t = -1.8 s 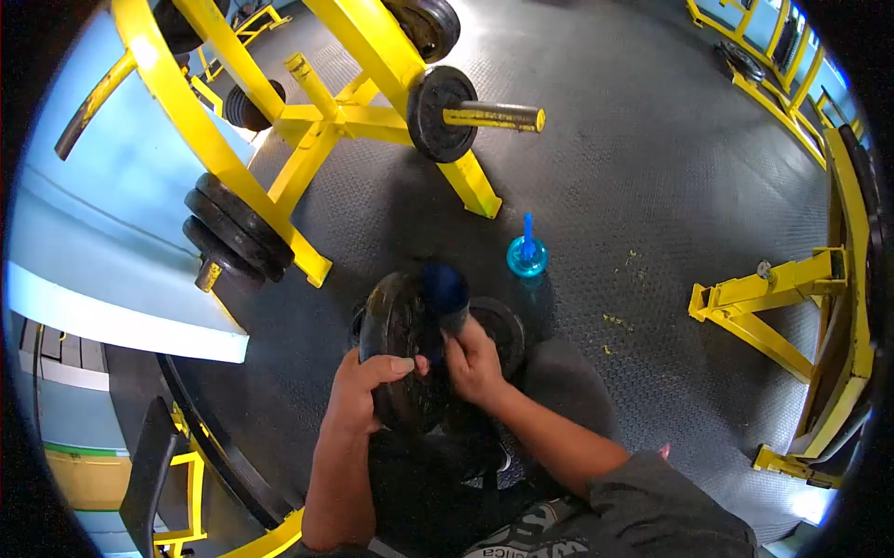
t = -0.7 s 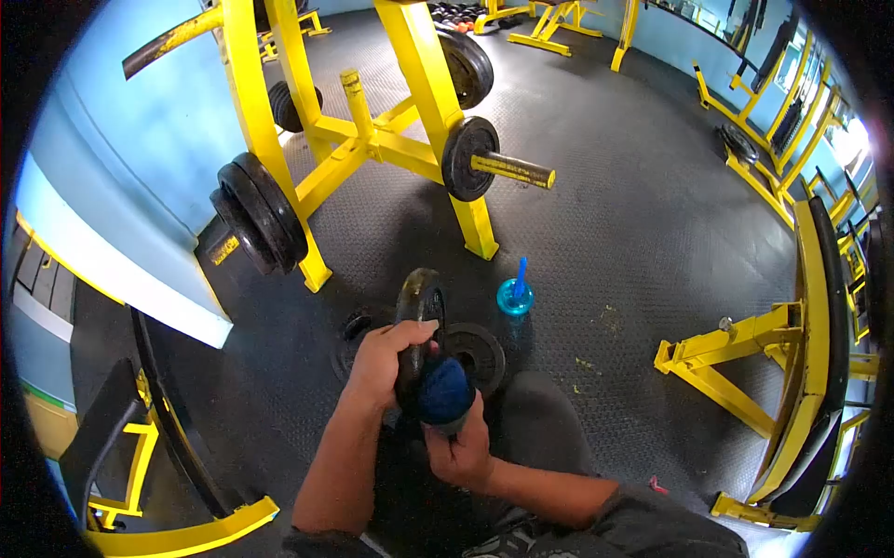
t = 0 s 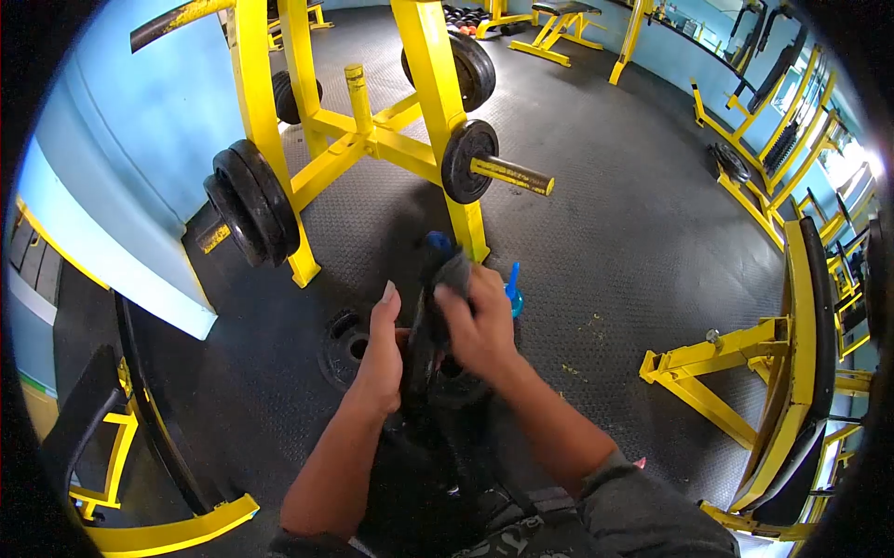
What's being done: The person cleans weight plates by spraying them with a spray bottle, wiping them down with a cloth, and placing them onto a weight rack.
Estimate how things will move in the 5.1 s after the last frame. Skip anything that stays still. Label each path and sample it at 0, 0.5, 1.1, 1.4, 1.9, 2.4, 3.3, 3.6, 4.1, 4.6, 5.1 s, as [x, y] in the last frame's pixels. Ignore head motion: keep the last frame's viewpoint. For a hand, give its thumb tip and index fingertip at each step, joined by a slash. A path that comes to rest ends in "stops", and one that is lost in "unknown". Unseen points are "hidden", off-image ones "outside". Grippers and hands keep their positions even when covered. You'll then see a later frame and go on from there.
black weight plate: [420, 342] [442, 348] [445, 330] [436, 334] [464, 340] [517, 303] [561, 195] [541, 185] [487, 171] [478, 168] [480, 166]
blue and grey cloth: [447, 268] [477, 335] [445, 427] [494, 391] [552, 351] [528, 339] stops
left hand: [388, 289]/[438, 311] [411, 285]/[454, 320] [459, 323]/[455, 337] [467, 339]/[443, 347] [478, 334]/[469, 339] [522, 305]/[518, 313] [572, 177]/[565, 152] [550, 165]/[547, 138] [494, 147]/[499, 121] [484, 141]/[489, 118] [484, 308]/[469, 282]
right hand: [442, 302]/[440, 279] [467, 296]/[454, 301] [452, 382]/[414, 382] [516, 346]/[482, 349] [547, 337]/[571, 342] [535, 333]/[518, 341] [579, 208]/[565, 210] [557, 197]/[541, 201] [499, 193]/[489, 187] [494, 188]/[485, 184] [524, 325]/[536, 312]

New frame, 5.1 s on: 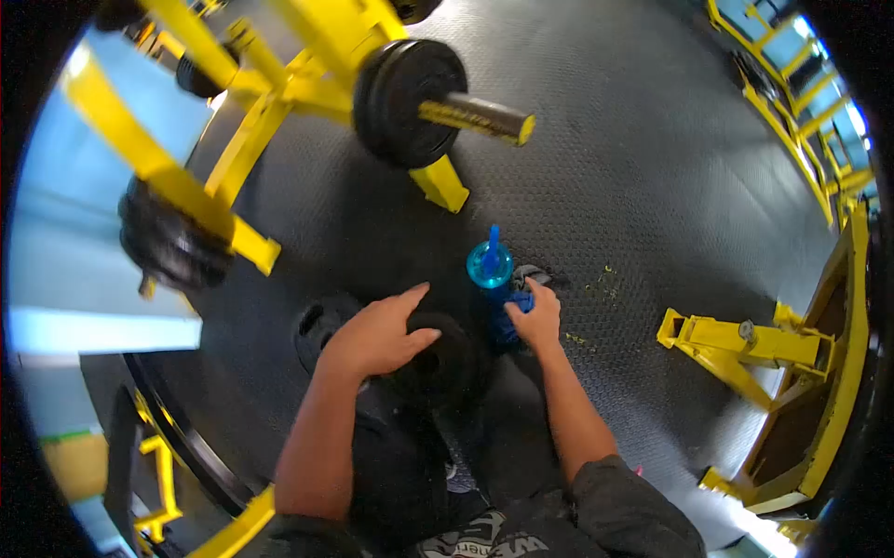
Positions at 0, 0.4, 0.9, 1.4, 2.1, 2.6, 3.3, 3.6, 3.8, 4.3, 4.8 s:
blue and grey cloth: [518, 306] [506, 327] [502, 344] [481, 354] [481, 354] [481, 354] [421, 337] [398, 330] [384, 325] [421, 334] [463, 344]
blue spray bottle: [490, 262] [490, 262] [490, 262] [499, 233] [540, 372] [525, 273] stops
left hand: [436, 337]/[418, 290] [382, 385]/[362, 325] [415, 392]/[401, 339] [380, 373]/[382, 359] [384, 401]/[391, 382] [386, 389]/[385, 366] [402, 370]/[387, 319] [381, 378]/[384, 356] [406, 384]/[388, 347] [419, 380]/[398, 349] [423, 381]/[403, 327]
right hand: [514, 301]/[528, 282] [506, 333]/[522, 314] [507, 340]/[523, 331] [473, 260]/[489, 219] [520, 380]/[506, 341] [517, 277]/[552, 261] [431, 346]/[435, 323] [400, 385]/[394, 362] [402, 391]/[402, 374] [445, 418]/[428, 398] [394, 385]/[386, 364]

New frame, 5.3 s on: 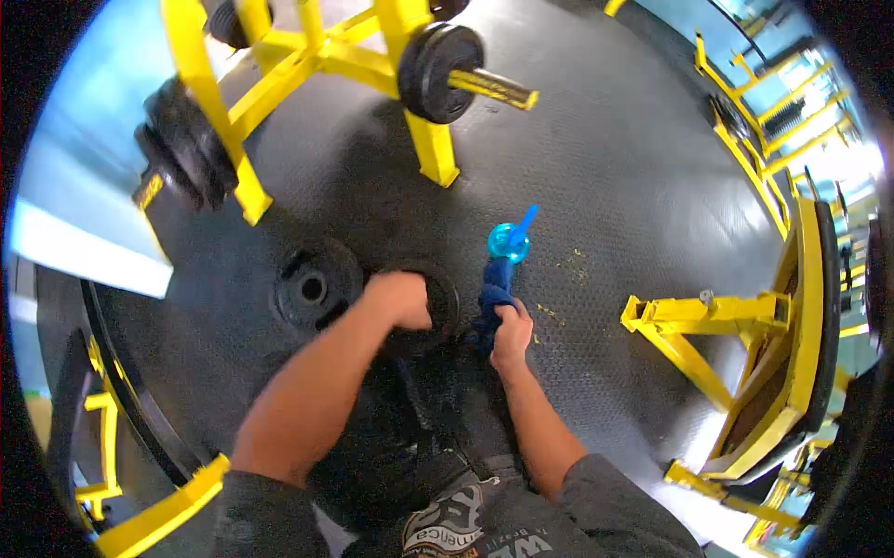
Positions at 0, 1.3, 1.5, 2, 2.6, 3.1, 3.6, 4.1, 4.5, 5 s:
black weight plate: [415, 306] [440, 366] [420, 364] [417, 370] [416, 335] [440, 342] [439, 359] [414, 345] [414, 331] [409, 323]
blue and grey cloth: [494, 297] [463, 257] [415, 340] [470, 262] [437, 386] [467, 355] [485, 273] [449, 330] [437, 360] [437, 281]
left hand: [426, 329]/[410, 305] [400, 278]/[462, 311] [373, 290]/[430, 287] [439, 348]/[448, 320] [427, 294]/[433, 274] [451, 310]/[432, 275] [468, 345]/[472, 322] [432, 343]/[436, 307] [443, 339]/[440, 290] [441, 312]/[433, 268]
right hand: [492, 309]/[488, 303] [486, 296]/[475, 260] [461, 374]/[450, 326] [483, 314]/[470, 279] [439, 353]/[406, 357] [455, 375]/[437, 365] [479, 311]/[466, 298] [435, 356]/[435, 351] [433, 391]/[432, 375] [454, 301]/[452, 284]

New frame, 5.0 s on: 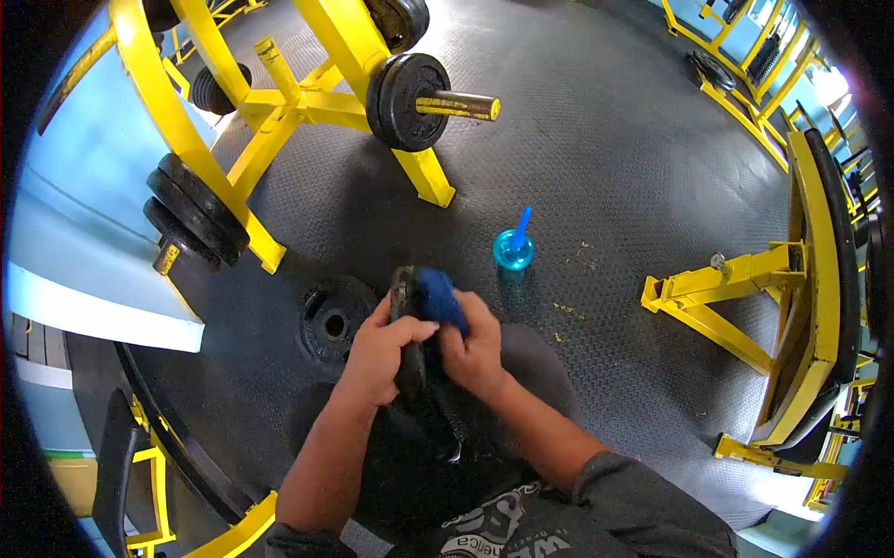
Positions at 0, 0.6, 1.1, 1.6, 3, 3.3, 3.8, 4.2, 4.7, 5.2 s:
black weight plate: [408, 342] [455, 315] [483, 216] [498, 122] [431, 105] stops
blue and grey cloth: [439, 299] [482, 281] [480, 285] stops
blue spray bottle: [514, 247] [514, 247] [514, 247] [514, 247] [514, 247] [514, 247] [505, 274] [502, 357] [530, 336] [509, 277]
left hand: [430, 327]/[424, 289] [478, 340]/[461, 290] [511, 183]/[506, 146] [514, 82]/[512, 62] [433, 68]/[441, 42] [450, 261]/[442, 231] [404, 318]/[387, 287] [408, 369]/[422, 337] [408, 373]/[431, 336] [414, 338]/[421, 294]
right hand: [447, 315]/[442, 300] [473, 291]/[485, 291] [517, 202]/[506, 208] [530, 118]/[516, 129] [459, 122]/[448, 122] [497, 267]/[513, 255] [501, 259]/[509, 221] [482, 363]/[448, 334] [503, 334]/[480, 311] [505, 269]/[494, 238]

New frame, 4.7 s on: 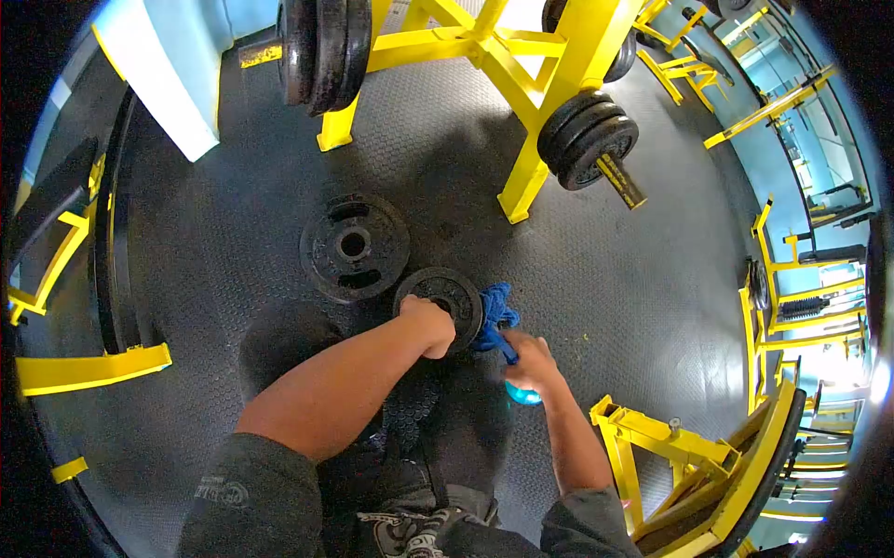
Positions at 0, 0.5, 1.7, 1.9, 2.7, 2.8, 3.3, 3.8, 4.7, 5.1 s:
blue and grey cloth: [496, 315] [496, 315] [478, 330] [475, 340] [433, 305] [428, 300] [401, 276] [466, 316] [526, 352] [535, 377]
blue spray bottle: [522, 384] [534, 326] [542, 313] stops
left hand: [413, 347]/[446, 326] [442, 321]/[469, 286] [490, 270]/[485, 264] [504, 282]/[504, 274] [497, 263]/[500, 253] [503, 265]/[495, 244] [511, 262]/[499, 236] [508, 266]/[495, 238] [446, 363]/[443, 321] [433, 360]/[438, 324]
right hand: [505, 367]/[500, 336] [535, 316]/[546, 286] [480, 335]/[491, 319] [427, 353]/[442, 327] [457, 304]/[470, 280] [441, 299]/[455, 275] [399, 323]/[409, 295] [418, 350]/[424, 320] [530, 360]/[538, 349] [537, 385]/[542, 376]

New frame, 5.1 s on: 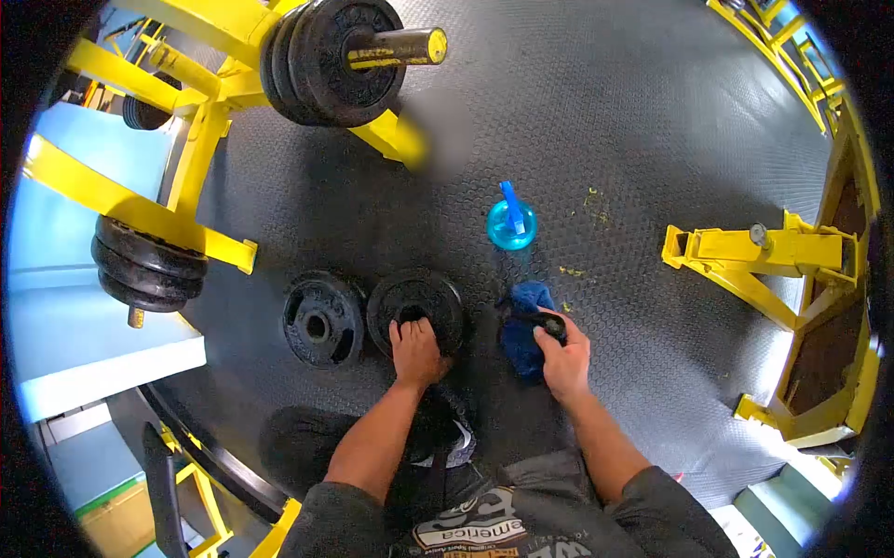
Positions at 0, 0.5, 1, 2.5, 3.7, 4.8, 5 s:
black weight plate: [413, 314] [381, 381] [350, 468] [349, 459] [359, 466] [378, 464] [383, 448]
blue and grey cloth: [528, 326] [418, 352] [377, 402] [378, 367] [435, 429] [454, 330] hidden
left hand: [447, 360]/[423, 327] [363, 382]/[388, 377] [334, 433]/[365, 418] [351, 431]/[377, 431] [329, 412]/[374, 412] [394, 452]/[416, 437] [419, 457]/[414, 426]
right hand: [538, 331]/[540, 314] [427, 436]/[412, 403] [368, 466]/[355, 431] [391, 365]/[385, 339] [406, 405]/[400, 400] [433, 320]/[431, 307] [427, 351]/[445, 349]

